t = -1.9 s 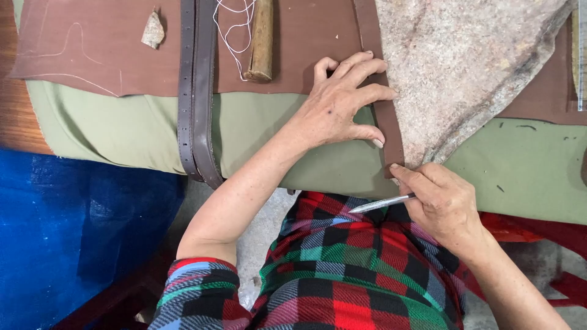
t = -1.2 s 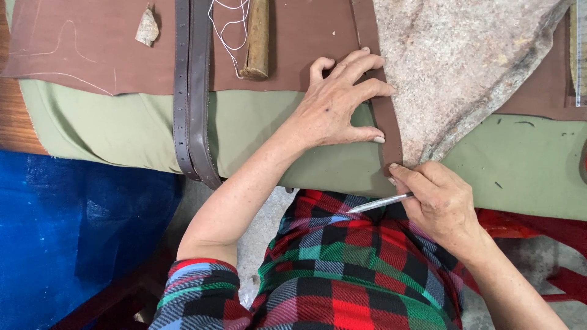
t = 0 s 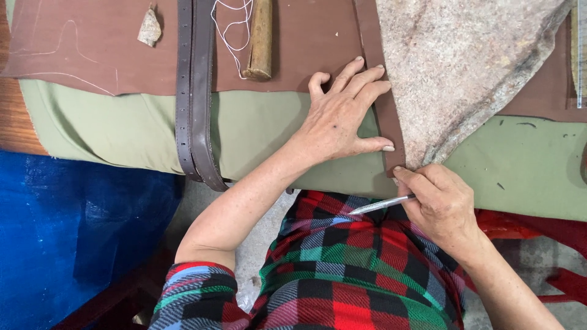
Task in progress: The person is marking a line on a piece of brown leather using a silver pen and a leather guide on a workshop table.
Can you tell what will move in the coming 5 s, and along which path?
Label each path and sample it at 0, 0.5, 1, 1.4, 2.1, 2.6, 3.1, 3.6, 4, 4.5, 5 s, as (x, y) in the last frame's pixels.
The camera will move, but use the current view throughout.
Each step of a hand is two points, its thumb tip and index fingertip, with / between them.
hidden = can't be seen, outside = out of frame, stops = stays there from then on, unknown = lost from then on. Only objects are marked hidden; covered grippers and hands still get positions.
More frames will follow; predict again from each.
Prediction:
silver pen: (385, 204) (390, 206) (456, 188) (387, 195) (422, 190) (482, 192) (457, 181) (451, 178) (449, 181) stops
left hand: (388, 149)/(386, 88) (389, 149)/(386, 88) (385, 152)/(383, 99) (387, 160)/(384, 97) (385, 167)/(383, 95) (387, 168)/(384, 95) stops
right hand: (408, 175)/(397, 170) (403, 184)/(403, 171) (442, 201)/(447, 192) (415, 196)/(399, 176) (429, 216)/(428, 183) (478, 205)/(491, 190) (458, 185)/(460, 177) (451, 181)/(453, 172) (448, 182)/(449, 175) stops

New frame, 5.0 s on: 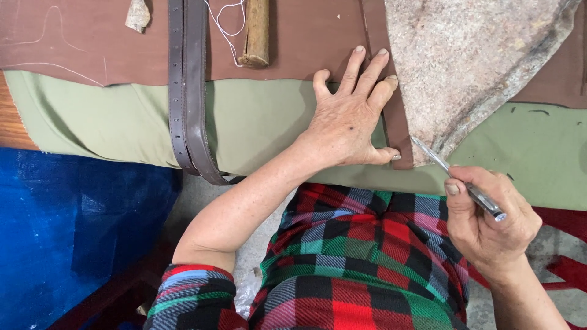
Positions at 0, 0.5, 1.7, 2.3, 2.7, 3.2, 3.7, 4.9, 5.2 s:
silver pen: (457, 178) (460, 197) (458, 205) (466, 171) (460, 112) (447, 95) (447, 102) (450, 124) (451, 124)
right hand: (456, 179)/(456, 174) (456, 197)/(460, 191) (454, 209)/(458, 200) (464, 175)/(466, 167) (458, 114)/(460, 106) (446, 95)/(446, 88) (446, 100)/(445, 95) (445, 123)/(447, 118) (447, 122)/(449, 118)

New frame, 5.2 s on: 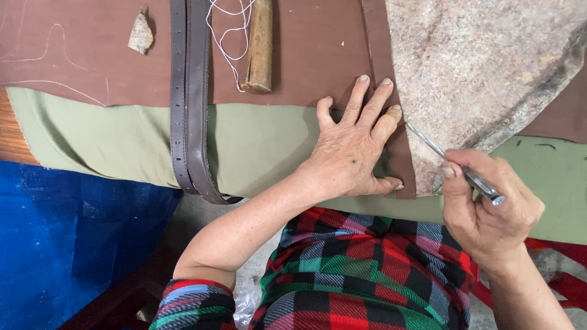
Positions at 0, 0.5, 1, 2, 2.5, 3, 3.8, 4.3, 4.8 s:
silver pen: (454, 163) (455, 171) (460, 181) (460, 201) (465, 192) (452, 170) stops
left hand: (396, 188)/(394, 111) (396, 188)/(394, 110) (396, 188)/(394, 111) (395, 189)/(392, 112) (396, 188)/(394, 109) (395, 189)/(394, 112) (385, 97)/(380, 52) (387, 99)/(375, 47) (386, 95)/(380, 53)
right hand: (450, 162)/(452, 156) (450, 171)/(452, 165) (456, 178)/(455, 174) (455, 199)/(455, 195) (435, 183)/(416, 153) (408, 163)/(399, 132) stops

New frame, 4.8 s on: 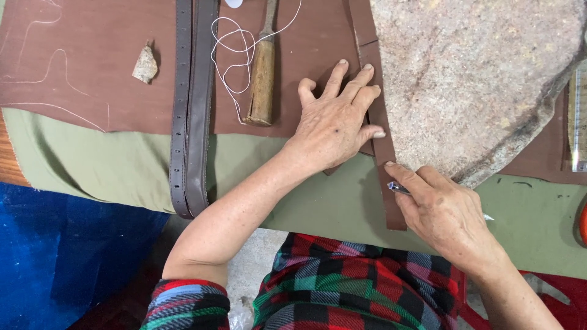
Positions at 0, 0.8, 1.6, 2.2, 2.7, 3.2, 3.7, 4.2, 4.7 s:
silver pen: (437, 201) (522, 213) (437, 105) (427, 100) (426, 98) (427, 106) (431, 119) (434, 133) (438, 150)
right hand: (402, 195)/(390, 164) (532, 179)/(512, 136) (439, 102)/(429, 106) (417, 97)/(419, 93) (416, 94)/(417, 90) (417, 105)/(421, 98) (421, 119)/(424, 112) (424, 135)/(427, 127) (426, 153)/(429, 144)

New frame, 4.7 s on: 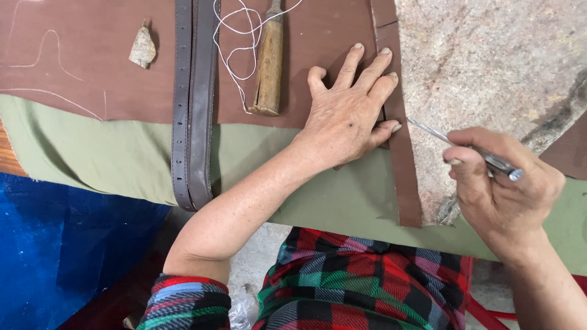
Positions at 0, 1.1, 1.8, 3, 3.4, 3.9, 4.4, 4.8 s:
silver pen: (464, 147) (460, 144) (457, 124) (453, 124) outside (466, 31) (454, 19) (452, 19)
left hand: (392, 124)/(390, 81) (394, 124)/(388, 83) (389, 81)/(390, 69) (387, 52)/(390, 17) (384, 48)/(389, 17) stops
right hand: (451, 150)/(453, 140) (423, 134)/(409, 99) (416, 117)/(400, 89) (416, 116)/(399, 91) (537, 71)/(526, 51) (467, 42)/(468, 27) (456, 22)/(455, 14) (452, 23)/(450, 19)

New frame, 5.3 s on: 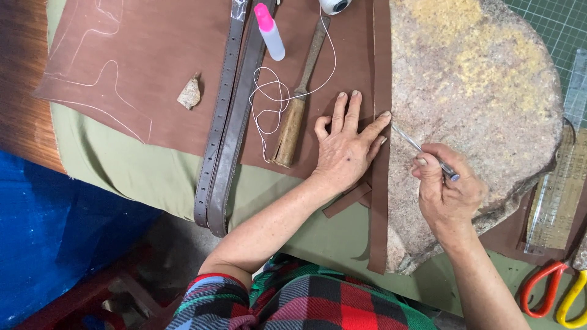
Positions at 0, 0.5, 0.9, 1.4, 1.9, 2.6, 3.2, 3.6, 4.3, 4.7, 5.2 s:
silver pen: (425, 152) (425, 163) (428, 179) (419, 176) (420, 172) (422, 171) (420, 171) (419, 171) (493, 113) (434, 86) (426, 79)
left hand: (380, 135)/(386, 117) (380, 135)/(387, 117) (379, 137)/(387, 118) (380, 138)/(385, 117) (378, 139)/(385, 120) (382, 88)/(388, 76) (383, 105)/(386, 73) (382, 105)/(383, 81) (379, 102)/(382, 84) stops
right hand: (421, 156)/(423, 149) (421, 166)/(422, 160) (420, 181)/(420, 172) (395, 163)/(388, 144) (393, 162)/(387, 137) (396, 161)/(387, 138) (396, 161)/(387, 137) (394, 162)/(388, 136) (482, 104)/(474, 99) (436, 80)/(435, 75) (427, 70)/(427, 71)

